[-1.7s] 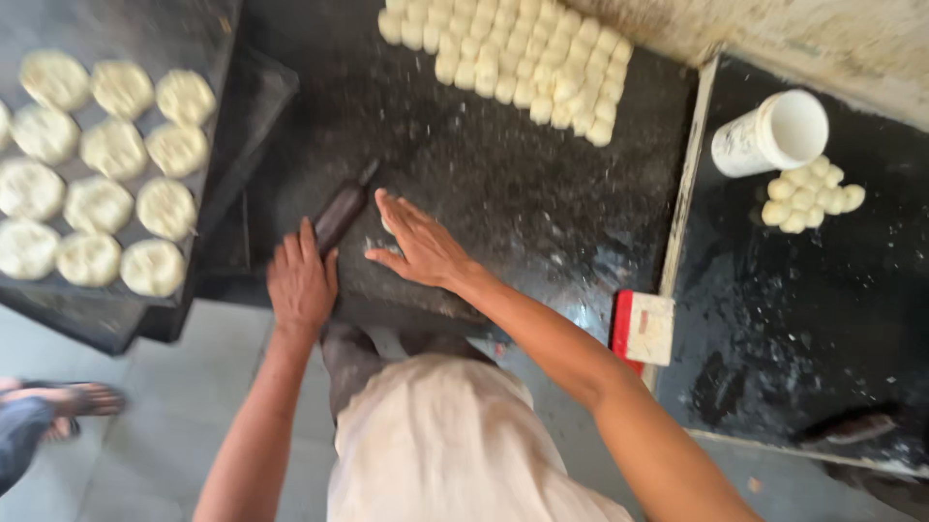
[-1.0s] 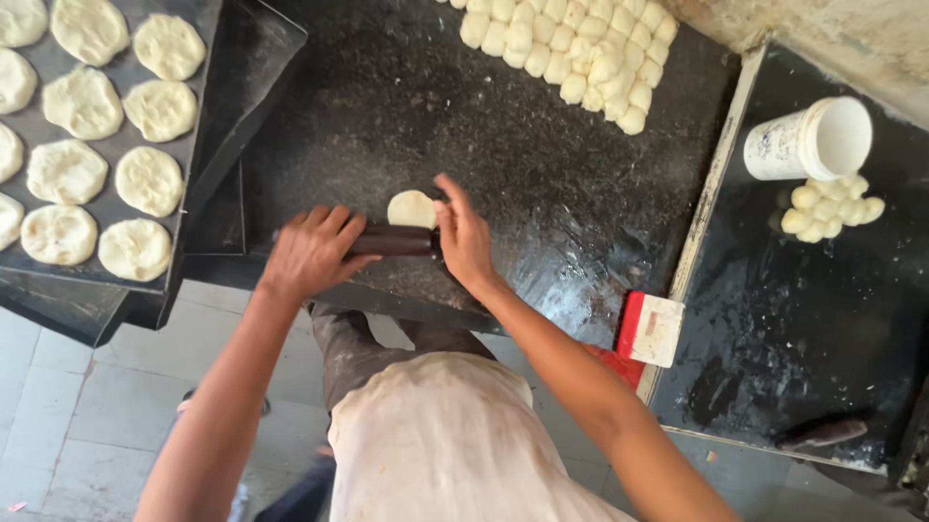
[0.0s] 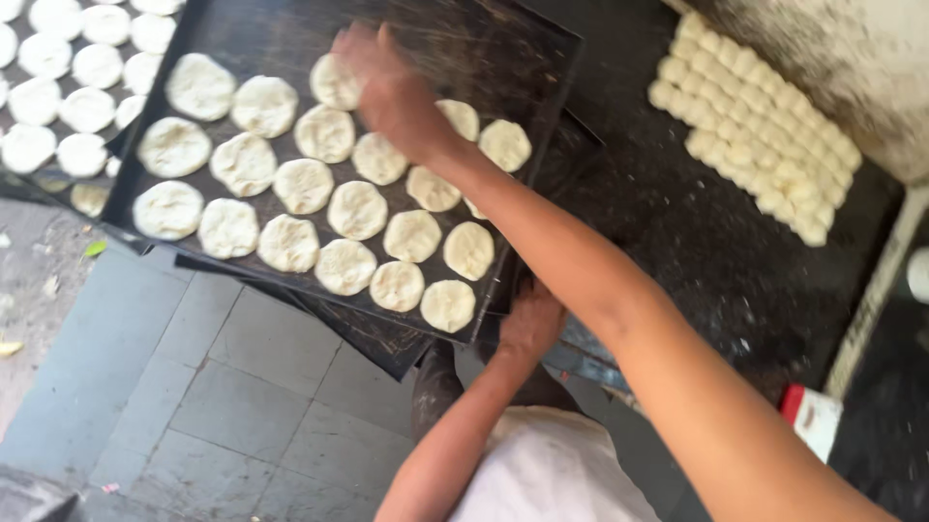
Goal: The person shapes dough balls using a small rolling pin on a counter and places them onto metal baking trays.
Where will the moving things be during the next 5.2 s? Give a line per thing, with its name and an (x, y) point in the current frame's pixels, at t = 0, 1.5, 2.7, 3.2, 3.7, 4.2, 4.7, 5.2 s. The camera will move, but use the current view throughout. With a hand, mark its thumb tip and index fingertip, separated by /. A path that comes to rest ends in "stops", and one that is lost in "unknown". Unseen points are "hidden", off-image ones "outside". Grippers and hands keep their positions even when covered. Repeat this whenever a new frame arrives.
dark wooden rolling pin: hidden (585, 304) hidden hidden (595, 274) (590, 295) (645, 319) (595, 285)
pale dough piece: (335, 81) hidden (356, 128) stops
pale dough piece: hidden (628, 332) (339, 115) (312, 123) stops
pale dough piece: hidden hidden hidden hidden (701, 228) (631, 309) (657, 316) (651, 312)
left hand: (555, 313)/(546, 288) (585, 328)/(553, 315) (572, 318)/(556, 298) (556, 314)/(553, 298) (587, 306)/(561, 283) (583, 323)/(562, 298) (638, 336)/(616, 307) (586, 318)/(568, 296)
right hand: (373, 91)/(343, 76) (605, 366)/(618, 322) (379, 139)/(368, 126) (575, 235)/(566, 227) (711, 252)/(709, 232) (637, 320)/(641, 287) (700, 283)/(693, 269) (643, 314)/(644, 298)

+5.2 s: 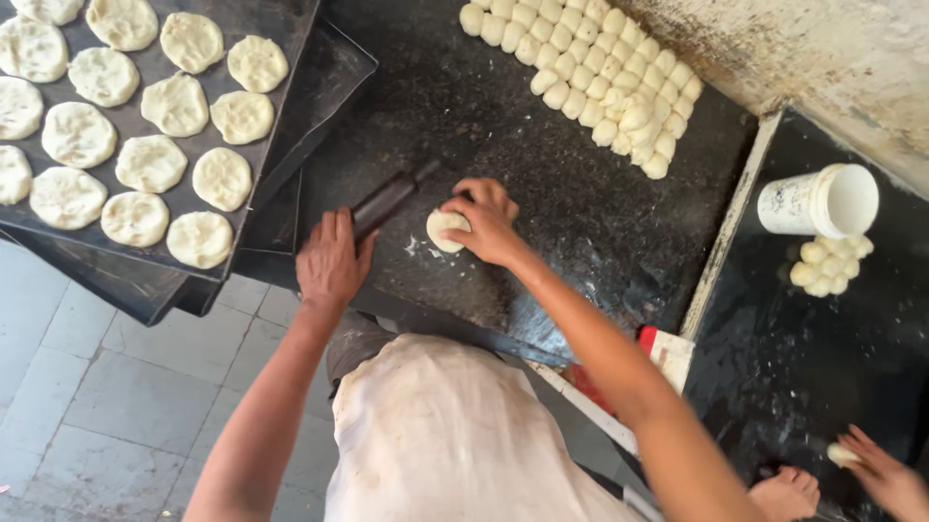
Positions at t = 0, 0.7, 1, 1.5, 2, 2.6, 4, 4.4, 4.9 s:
dark wooden rolling pin: (379, 206) (382, 204) (383, 204) (386, 202) (392, 208) (428, 238) (377, 209) (385, 197) (426, 231)
pale dough piece: (447, 229) outside hidden hidden hidden hidden hidden hidden hidden
pale dough piece: hidden hidden hidden (488, 143) (438, 216) outside stops
pale dough piece: hidden hidden hidden hidden hidden hidden hidden (447, 212) (445, 233)
left hand: (373, 243)/(348, 221) (388, 235)/(383, 202) (371, 246)/(373, 226) (379, 236)/(349, 210) (383, 247)/(355, 219) (427, 250)/(391, 226) (363, 247)/(339, 216) (377, 233)/(349, 204) (421, 253)/(392, 219)
right hand: (454, 234)/(455, 217) outside (261, 97)/(252, 90) (503, 153)/(503, 123) (458, 242)/(431, 221) (472, 190)/(470, 180) (494, 82)/(521, 46) (467, 244)/(446, 212) (470, 196)/(467, 184)

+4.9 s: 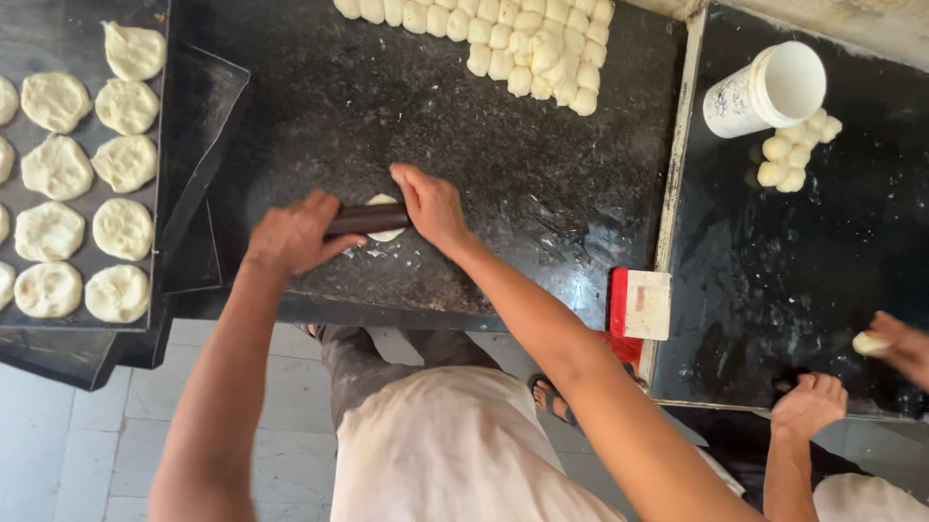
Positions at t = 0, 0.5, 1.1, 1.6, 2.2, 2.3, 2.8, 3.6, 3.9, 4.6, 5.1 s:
dark wooden rolling pin: (363, 219) (312, 194) (306, 203) (311, 193) (363, 196) (361, 191) (307, 190) (317, 189) (321, 189) (327, 185) (333, 195)
pale dough piece: (383, 218) (380, 211) outside stops
pale dough piece: hidden hidden hidden (445, 45) (380, 205) (380, 205) (357, 216) (74, 5) stops
pale dough piece: hidden hidden hidden hidden hidden hidden hidden hidden hidden (400, 124) (367, 203)
left hand: (362, 241)/(327, 214) (318, 227)/(282, 216) (303, 229)/(275, 204) (309, 221)/(272, 208) (355, 211)/(322, 188) (355, 207)/(320, 174) (308, 214)/(276, 205) (297, 218)/(277, 196) (314, 222)/(282, 198) (334, 222)/(297, 199) (336, 219)/(296, 202)
right hand: (398, 176)/(395, 165) (384, 215)/(381, 204) (201, 26)/(166, 4) (457, 62)/(442, 32) (405, 149)/(405, 136) (407, 152)/(405, 144) (340, 201)/(340, 196) (190, 85)/(194, 74) (484, 75)/(502, 46) (405, 129)/(387, 120) (382, 175)/(377, 157)

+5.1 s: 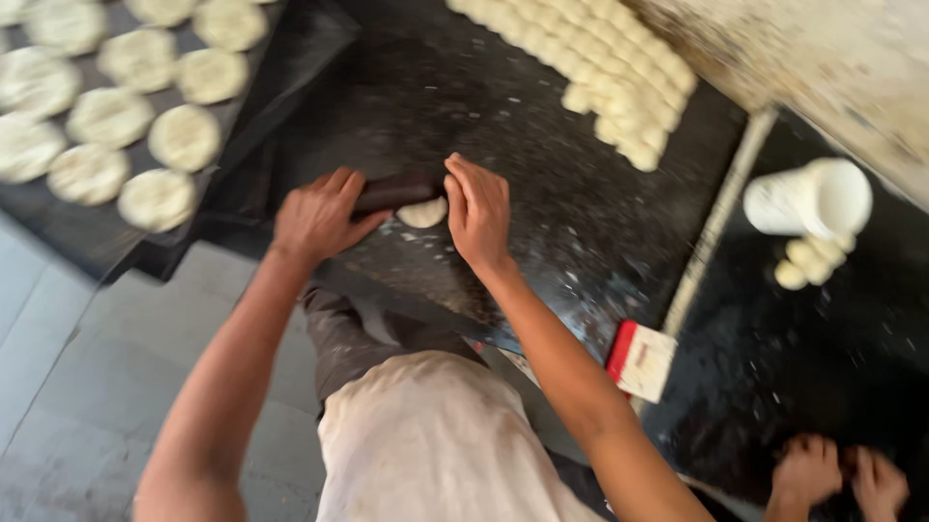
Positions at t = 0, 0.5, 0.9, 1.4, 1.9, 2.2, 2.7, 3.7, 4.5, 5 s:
dark wooden rolling pin: (393, 193) (378, 179) (363, 167) (364, 177) (380, 178) (397, 170) (418, 212) hidden (391, 169) (392, 172)
pale dough piece: (422, 210) (431, 207) outside outside stops
pale dough piece: hidden hidden hidden hidden (448, 197) (446, 207) outside stops
left hand: (388, 216)/(357, 189) (376, 210)/(346, 183) (355, 200)/(329, 167) (349, 212)/(327, 179) (371, 208)/(342, 179) (391, 191)/(358, 163) (401, 221)/(401, 176) (360, 211)/(361, 179) (385, 200)/(359, 165) (381, 200)/(353, 165)
right hand: (445, 190)/(445, 171) (456, 204)/(471, 182) outside (451, 133)/(448, 112) (448, 222)/(446, 188) (426, 234)/(439, 184) (477, 167)/(477, 156) outside (655, 113)/(669, 98) (500, 173)/(496, 146)

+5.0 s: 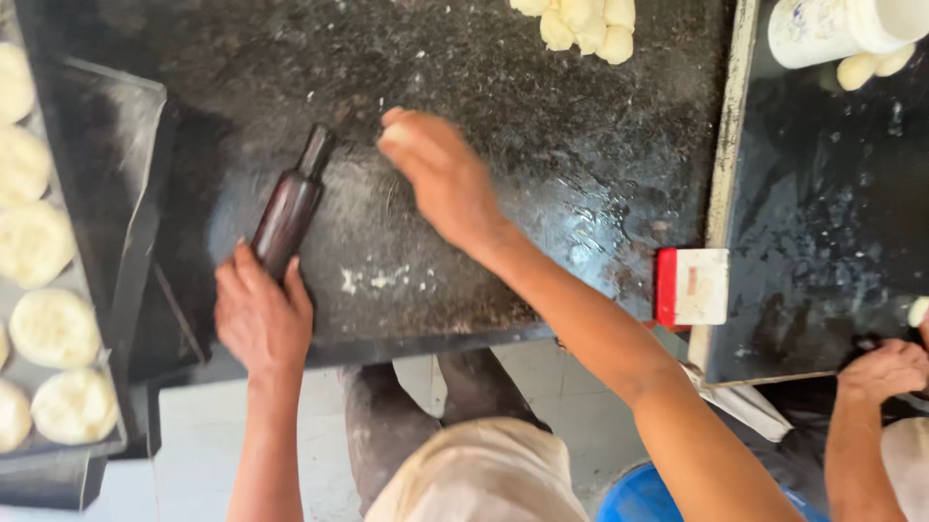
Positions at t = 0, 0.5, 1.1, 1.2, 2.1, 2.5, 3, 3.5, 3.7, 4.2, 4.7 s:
dark wooden rolling pin: (286, 222) (340, 228) (267, 218) (267, 219) (273, 223) (270, 218) (270, 216) (329, 257) (327, 276) hidden hidden
pale dough piece: (395, 136) (364, 220) (346, 228) (249, 230) hidden hidden hidden hidden hidden outside outside
pale dough piece: hidden hidden hidden hidden (531, 20) (418, 192) (349, 239) (342, 254) (342, 254) (191, 259) outside
left hand: (292, 258)/(237, 242) (336, 255)/(293, 225) (277, 253)/(239, 245) (283, 252)/(248, 238) (275, 257)/(226, 233) (287, 253)/(233, 242) (289, 257)/(232, 238) (331, 281)/(278, 261) (319, 287)/(271, 264) (288, 257)/(263, 253) (314, 272)/(283, 248)
right hand: (401, 164)/(380, 139) (379, 170)/(375, 151) (337, 219)/(334, 201) (257, 214)/(249, 203) (511, 43)/outside (446, 222)/(413, 200) (361, 272)/(337, 199) (357, 179)/(354, 169) (365, 195)/(365, 172) (142, 261)/(142, 251) outside

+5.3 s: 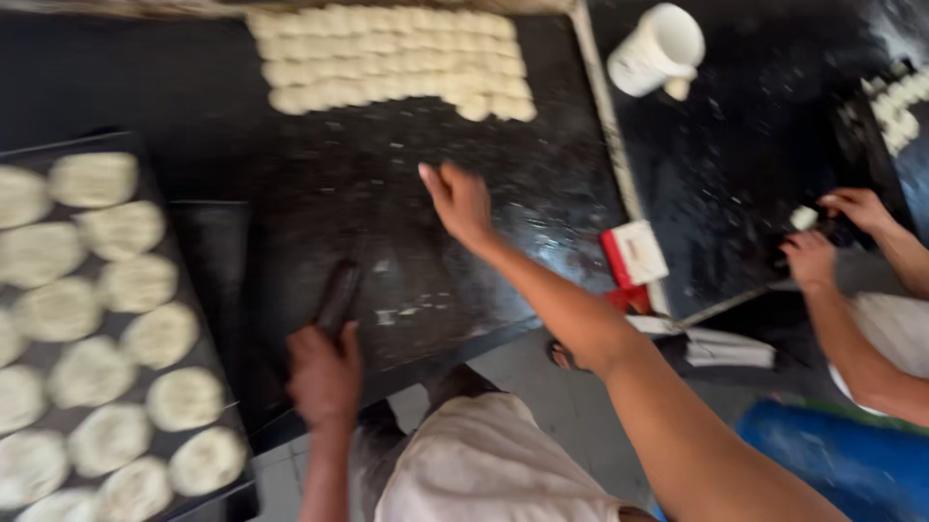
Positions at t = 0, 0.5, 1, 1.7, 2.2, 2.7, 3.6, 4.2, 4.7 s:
dark wooden rolling pin: (337, 302) (338, 291) (365, 297) (406, 305) (348, 281) (347, 279) (345, 277) (372, 275) (363, 285)
pale dough piece: hidden (420, 234) (413, 283) (416, 271) (69, 267) hidden hidden hidden hidden
left hand: (351, 320)/(315, 331) (362, 309)/(326, 328) (378, 312)/(339, 318) (398, 307)/(362, 296) (367, 303)/(332, 302) (361, 322)/(339, 323) (370, 309)/(327, 315) (383, 295)/(337, 300) (381, 307)/(339, 309)
right hand: (426, 174)/(447, 189) (442, 243)/(408, 233) (413, 297)/(389, 253) (428, 241)/(420, 222) (109, 266)/(98, 261) (286, 277)/(264, 277) (431, 232)/(409, 216) (431, 243)/(423, 221) (428, 257)/(435, 232)

